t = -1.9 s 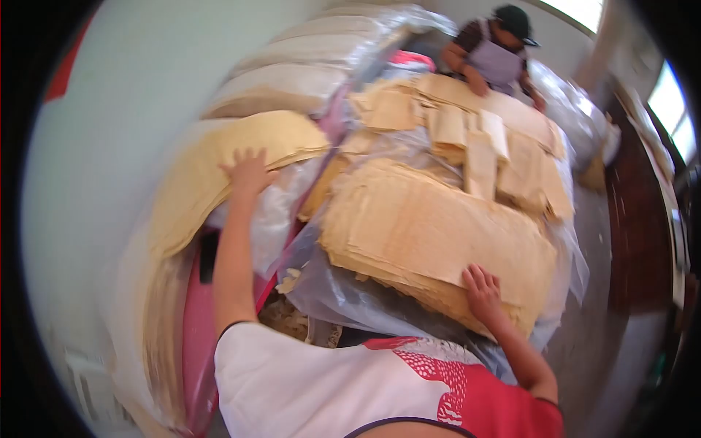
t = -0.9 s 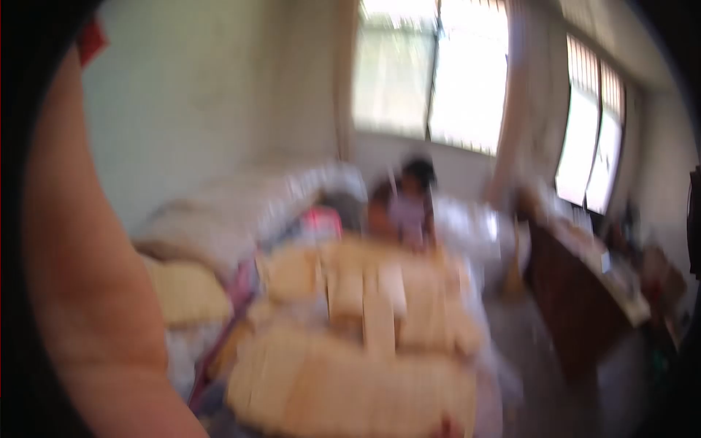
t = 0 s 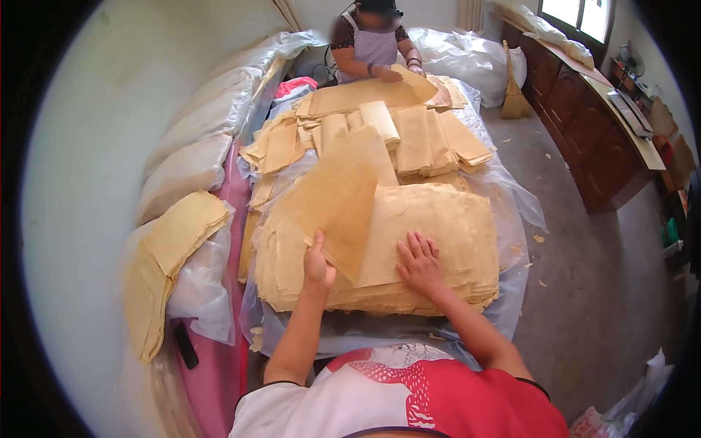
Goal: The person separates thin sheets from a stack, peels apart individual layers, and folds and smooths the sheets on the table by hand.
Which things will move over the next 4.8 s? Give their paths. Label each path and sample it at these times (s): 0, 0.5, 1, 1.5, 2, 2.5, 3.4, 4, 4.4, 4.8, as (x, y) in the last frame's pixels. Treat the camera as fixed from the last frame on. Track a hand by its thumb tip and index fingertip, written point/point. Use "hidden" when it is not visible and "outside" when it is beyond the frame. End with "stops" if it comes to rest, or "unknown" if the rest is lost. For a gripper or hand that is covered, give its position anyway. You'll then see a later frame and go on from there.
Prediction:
short yellow sheet: (331, 203) (224, 210) (170, 230) (187, 229) stops
long thin tan sheet: (422, 232) (422, 232) (422, 232) (367, 243) (372, 250) (379, 246) (377, 244) (380, 245) (374, 241) (392, 233)
long tan sheet layer: hidden hidden hidden hidden hidden hidden (273, 294) (280, 301) (260, 283) (325, 252)
left hand: (319, 232)/(328, 223) (178, 222)/(185, 211) (107, 232)/(112, 220) (393, 299)/(396, 271) (303, 303)/(288, 294) (318, 286)/(312, 273) (319, 288)/(320, 290) (311, 290)/(311, 288) (298, 295)/(284, 284) (339, 281)/(318, 258)
right hand: (400, 266)/(401, 244) (399, 266)/(398, 244) (400, 267)/(396, 245) (446, 239)/(432, 230) (464, 256)/(472, 240) (320, 293)/(321, 279) (330, 274)/(328, 278) (343, 266)/(339, 271) (392, 239)/(383, 243) (412, 226)/(402, 223)

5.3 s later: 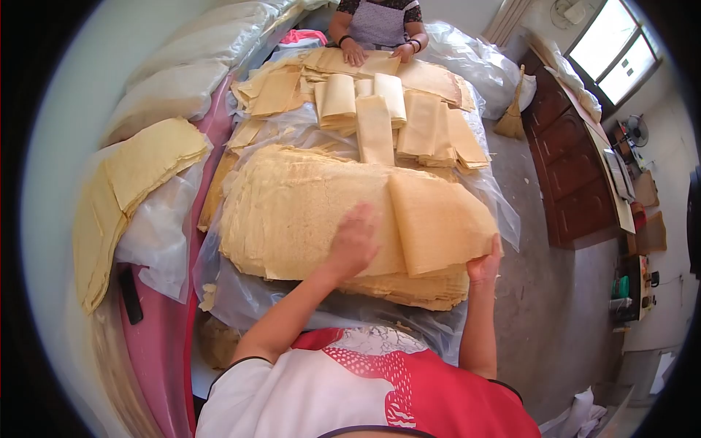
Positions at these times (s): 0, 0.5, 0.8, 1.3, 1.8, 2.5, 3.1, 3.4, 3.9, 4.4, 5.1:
short yellow sheet: (153, 159) (153, 159) (153, 159) (153, 159) (153, 159) (153, 159) (145, 154) (149, 139) (180, 104) (346, 92) (384, 203)
long thin tan sheet: (438, 222) (580, 194) (475, 134) (326, 218) (343, 213) (337, 212) (337, 212) (337, 212) (337, 212) (337, 212) (316, 210)
left hand: (379, 247)/(379, 215) (394, 250)/(398, 224) (433, 296)/(441, 270) (216, 232)/(212, 224) (138, 196)/(125, 171) (132, 210)/(123, 178) (113, 184)/(113, 178) (115, 140)/(114, 136) (143, 134)/(137, 118) (180, 162)/(174, 141) (278, 237)/(274, 234)
right hand: (493, 235)/(484, 225) (638, 196)/(633, 178) (501, 131)/(501, 108) (447, 227)/(442, 214) (446, 259)/(438, 266) (406, 248)/(403, 253) (357, 229)/(357, 234) (277, 198)/(282, 185) (178, 130)/(185, 129) (376, 69)/(376, 79) (374, 246)/(367, 231)

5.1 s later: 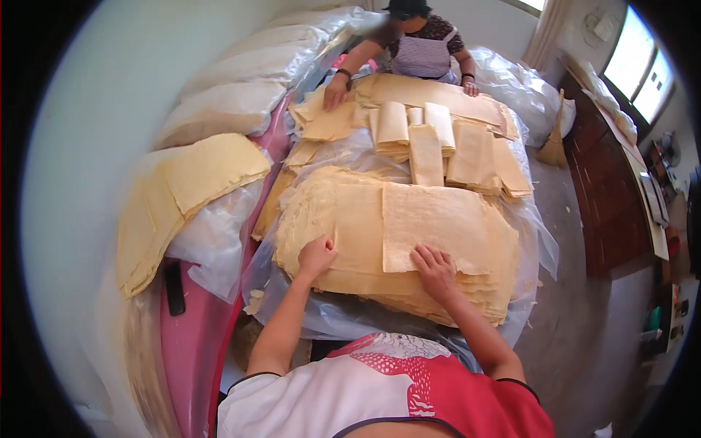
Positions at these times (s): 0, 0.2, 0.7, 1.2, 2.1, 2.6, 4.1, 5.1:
short yellow sheet: (434, 228) (426, 230) (448, 232) (449, 234) hidden hidden hidden hidden
long thin tan sheet: (370, 230) (360, 224) (402, 221) (399, 231) (419, 244) (403, 241) (415, 246) (459, 166)
folded tan sheet packet: (426, 155) (426, 155) (426, 155) (426, 155) (426, 155) (426, 155) (426, 155) (410, 129)
left hand: (332, 252)/(329, 249) (336, 239)/(334, 241) (421, 256)/(414, 252) (380, 220)/(381, 204) (375, 255)/(376, 231) (373, 254)/(377, 229) (409, 218)/(402, 192) (405, 139)/(399, 122)
right hand: (423, 266)/(417, 252) (411, 267)/(405, 254) (418, 280)/(416, 265) (415, 260)/(415, 246) (462, 264)/(471, 252) (403, 289)/(405, 262) (433, 264)/(446, 253) (482, 172)/(484, 164)

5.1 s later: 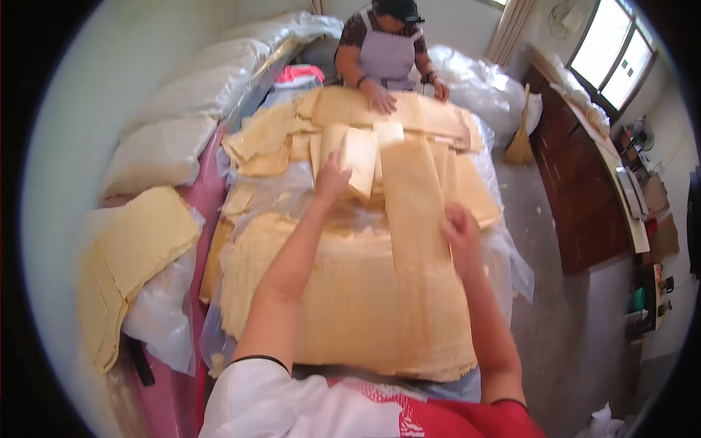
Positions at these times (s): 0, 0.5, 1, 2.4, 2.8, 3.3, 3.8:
long thin tan sheet: (416, 203) (385, 170) stops
thick bunch of tan sheets: (350, 301) (350, 301) (350, 301) (360, 291) (348, 288) (352, 319) (347, 299)
left hand: (349, 176)/(341, 156) (311, 368)/(326, 341) (311, 358)/(327, 333) (316, 360)/(318, 333) (252, 325)/(264, 313) (235, 299)/(248, 284) (340, 336)/(339, 313)
right hand: (443, 223)/(446, 212) (399, 354)/(404, 321) (411, 352)/(414, 320) (432, 339)/(429, 327) (441, 326)/(439, 325) (486, 313)/(484, 296) (359, 336)/(356, 313)

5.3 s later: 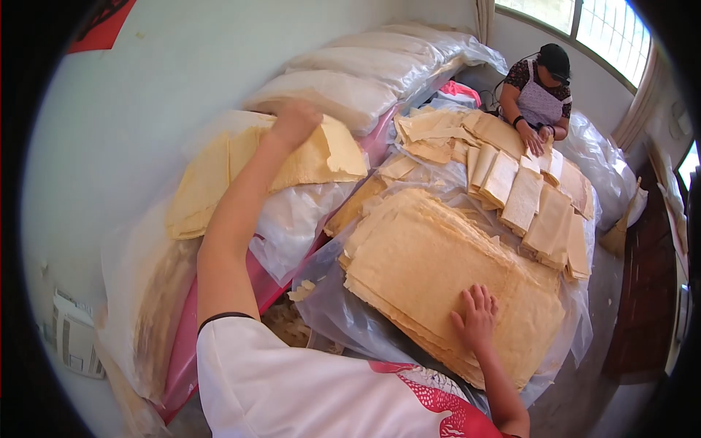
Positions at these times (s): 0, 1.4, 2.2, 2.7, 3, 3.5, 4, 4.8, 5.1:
short ragged yellow sheet: (326, 148) (388, 122) (524, 208) (467, 299) (462, 290) (466, 282) stops
long smooth tan sheet: (449, 281) (449, 281) (449, 281) (449, 281) (398, 253) (399, 253) (398, 250) (408, 248) (410, 245)
left hand: (310, 119)/(309, 120) (356, 166)/(357, 140) (371, 264)/(367, 248) (362, 282)/(356, 272) (358, 270)/(354, 256) (357, 261)/(355, 261) (363, 257)/(358, 257) (367, 259)/(369, 259) (371, 263)/(373, 265)
right hand: (456, 314)/(467, 293) (401, 142)/(399, 144) (539, 271)/(539, 263) (442, 334)/(440, 324) (437, 321)/(433, 309) (408, 341)/(418, 314) (423, 299)/(433, 276) (395, 253)/(391, 253) (386, 251)/(385, 255)

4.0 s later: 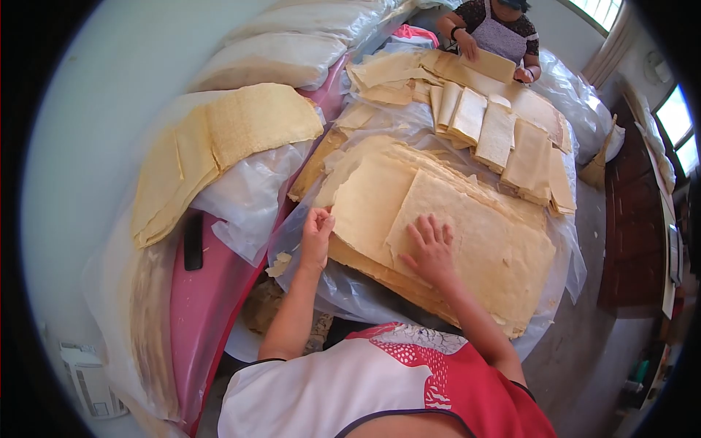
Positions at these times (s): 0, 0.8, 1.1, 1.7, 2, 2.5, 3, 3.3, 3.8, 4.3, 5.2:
short ragged yellow sheet: (447, 230) (447, 230) (447, 230) (447, 230) (447, 230) (447, 230) (447, 230) (447, 230) (447, 230) (504, 260) (509, 259)
long smooth tan sheet: (370, 203) (380, 199) (381, 196) (383, 195) (387, 197) (380, 200) (396, 213) (436, 231) (433, 237) (427, 230) (492, 207)
left hand: (332, 219)/(327, 220) (337, 220)/(339, 220) (342, 223)/(344, 226) (350, 232)/(347, 234) (353, 229)/(350, 231) (339, 226)/(339, 226) (372, 222)/(371, 200) (426, 251)/(432, 221) (435, 245)/(438, 217) (421, 251)/(439, 229) (445, 258)/(446, 231)
right hand: (404, 253)/(411, 227) (364, 208)/(361, 210) (355, 208)/(355, 213) (364, 200)/(367, 209) (370, 200)/(368, 210) (378, 204)/(376, 211) (400, 218)/(399, 225) (462, 264)/(463, 268) (450, 261)/(462, 239) (454, 256)/(460, 236) (525, 280)/(529, 259)

